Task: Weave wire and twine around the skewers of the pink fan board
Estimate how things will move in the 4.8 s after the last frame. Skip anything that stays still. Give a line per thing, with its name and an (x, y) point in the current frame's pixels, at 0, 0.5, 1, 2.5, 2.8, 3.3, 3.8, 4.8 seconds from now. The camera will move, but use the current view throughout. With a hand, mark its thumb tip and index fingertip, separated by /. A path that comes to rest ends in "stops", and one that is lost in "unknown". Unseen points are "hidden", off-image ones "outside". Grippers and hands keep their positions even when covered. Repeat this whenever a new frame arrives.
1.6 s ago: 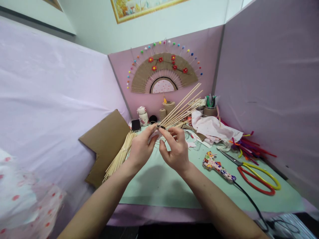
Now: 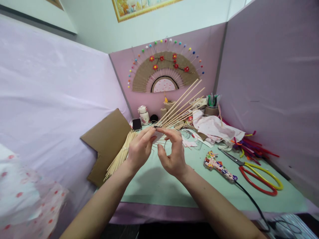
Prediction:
pink fan board with skewers: (158, 132) (157, 133) (157, 133) (155, 136) (153, 140) (149, 143) (154, 147) (155, 148)
floral hot glue gun: (218, 167) (218, 167) (218, 167) (218, 167) (218, 167) (218, 167) (218, 167) (225, 185)
length of jute twine: (165, 141) (165, 143) (165, 143) (164, 153) (165, 155) (161, 161) (170, 158) (173, 158)
left hand: (152, 138)/(155, 129) (152, 138)/(155, 131) (152, 139)/(156, 132) (149, 142)/(154, 134) (153, 145)/(153, 136) (155, 149)/(158, 144) (161, 151)/(164, 148) (164, 156)/(169, 154)
right hand: (161, 146)/(164, 131) (159, 147)/(162, 132) (161, 147)/(163, 132) (184, 149)/(189, 140) (188, 137)/(190, 135) (174, 156)/(173, 149) (235, 172)/(241, 173) (234, 198)/(237, 205)

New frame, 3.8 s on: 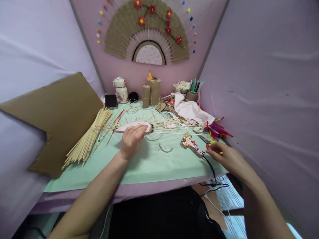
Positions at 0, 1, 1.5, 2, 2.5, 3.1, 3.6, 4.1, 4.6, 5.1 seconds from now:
pink fan board with skewers: (135, 127) (136, 129) (139, 132) (137, 132) (137, 131) (137, 132) (137, 132) (135, 130) (124, 114) (115, 101)
floral hot glue gun: (192, 145) (202, 161) (176, 157) (172, 157) (171, 157) (171, 157) (171, 157) (175, 156) (185, 149) (187, 150)
length of jute twine: (154, 139) (157, 139) hidden hidden hidden hidden hidden hidden (142, 136) (143, 118)
left hand: (143, 132)/(147, 128) (146, 137)/(153, 135) (151, 141)/(156, 139) (153, 143)/(157, 143) (153, 144)/(156, 144) (153, 144)/(157, 144) (153, 144)/(156, 144) (150, 140)/(154, 139) (129, 118)/(131, 112) (115, 108)/(120, 100)
right hand: (206, 149)/(209, 150) (207, 170)/(207, 174) (176, 167)/(177, 167) (173, 167)/(170, 161) (172, 166)/(170, 161) (171, 165)/(169, 162) (170, 165)/(169, 162) (176, 163)/(175, 158) (185, 152)/(188, 141) (142, 129)/(141, 131)

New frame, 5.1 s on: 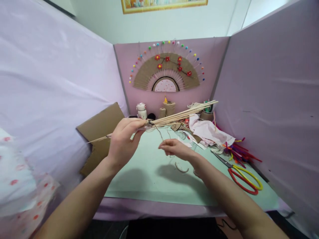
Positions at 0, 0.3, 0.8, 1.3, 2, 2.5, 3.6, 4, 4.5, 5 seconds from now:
pink fan board with skewers: (145, 125) (143, 117) (150, 135) (161, 158) (160, 166) (160, 166) (159, 167) (158, 167) (156, 168) (153, 166)
length of jute twine: (160, 136) (185, 120) (192, 118) (182, 132) (185, 145) (185, 147) (184, 141) (193, 135) (197, 130) (193, 133)
left hand: (144, 130)/(148, 125) (145, 113)/(146, 102) (161, 125)/(158, 116) (172, 149)/(174, 135) (173, 156)/(174, 143) (173, 156)/(175, 143) (171, 157)/(174, 143) (170, 157)/(172, 143) (167, 156)/(170, 144) (163, 155)/(166, 142)
right hand: (160, 146)/(159, 147) (210, 132)/(210, 134) (231, 120)/(231, 124) (184, 139)/(175, 132) (180, 138)/(180, 138) (181, 139)/(181, 140) (187, 146)/(184, 143) (208, 128)/(205, 129) (219, 118)/(219, 114) (214, 125)/(213, 124)

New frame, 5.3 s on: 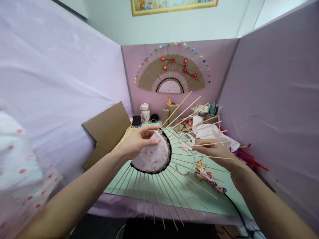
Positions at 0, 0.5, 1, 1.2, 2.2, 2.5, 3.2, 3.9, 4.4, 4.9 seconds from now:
pink fan board with skewers: (152, 154) (166, 159) (162, 160) (162, 162) (160, 168) (158, 168) (156, 168) (155, 168) (155, 168) (153, 164)
length of jute twine: (184, 139) (186, 149) (183, 147) (185, 142) (194, 124) (195, 127) (194, 122) (186, 130) (190, 127) (176, 149)
left hand: (160, 143)/(159, 129) (170, 146)/(168, 128) (165, 148)/(163, 141) (165, 150)/(163, 141) (164, 153)/(162, 146) (161, 153)/(160, 147) (157, 153)/(154, 138) (155, 152)/(153, 138) (156, 153)/(152, 138) (151, 148)/(147, 134)
right hand: (194, 147)/(195, 151) (178, 161)/(178, 167) (181, 154)/(185, 157) (184, 148)/(187, 151) (216, 110)/(216, 107) (223, 115)/(224, 111) (217, 108)/(218, 100) (207, 119)/(205, 114) (215, 112)/(213, 104) (182, 156)/(182, 156)

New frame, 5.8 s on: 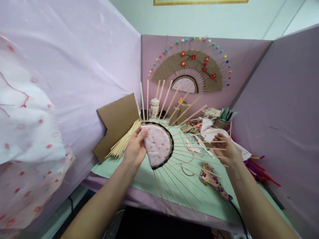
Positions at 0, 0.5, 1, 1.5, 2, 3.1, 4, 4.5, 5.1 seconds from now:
pink fan board with skewers: (157, 144) (159, 147) (171, 158) (172, 163) (173, 164) (161, 135) (176, 147) (173, 137) (180, 135)
length of jute twine: (194, 145) (193, 150) hidden hidden hidden (209, 157) hidden hidden (171, 156)
left hand: (149, 131)/(145, 128) (154, 136)/(151, 133) (167, 143)/(156, 136) (172, 149)/(160, 139) (171, 149)/(162, 140) (157, 114)/(151, 114) (170, 125)/(161, 120) (161, 121)/(162, 122) (165, 128)/(165, 127)
right hand: (215, 137)/(219, 135) (216, 148)/(221, 157) (180, 148)/(172, 140) (178, 146)/(170, 138) (180, 150)/(174, 135) (248, 178)/(245, 189) (184, 131)/(181, 130) (174, 146)/(173, 135) (177, 141)/(178, 132)

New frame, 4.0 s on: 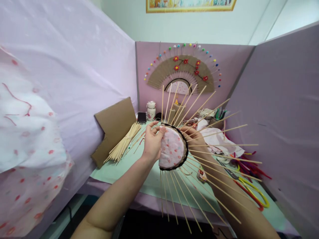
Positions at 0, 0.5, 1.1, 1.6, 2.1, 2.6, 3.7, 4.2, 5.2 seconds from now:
pink fan board with skewers: (172, 147) (169, 138) (176, 136) (179, 135) (178, 135) (178, 135) (170, 141) (155, 151) (161, 163)
length of jute twine: hidden hidden (169, 156) (169, 156) (171, 155) (173, 156) hidden (182, 137) (191, 137)
left hand: (166, 126)/(157, 122) (157, 124)/(159, 124) (161, 130)/(162, 128) (151, 135)/(151, 144) (158, 140)/(155, 142) (141, 205)/(128, 217) (156, 131)/(157, 130) (155, 134)/(154, 127) (169, 141)/(161, 132)
right hand: (179, 132)/(177, 131) (171, 146)/(170, 136) (173, 142)/(174, 134) (182, 142)/(183, 142) (183, 143)/(185, 143) (183, 144)/(185, 143) (177, 150)/(175, 147) (190, 138)/(188, 138) (210, 132)/(209, 133)

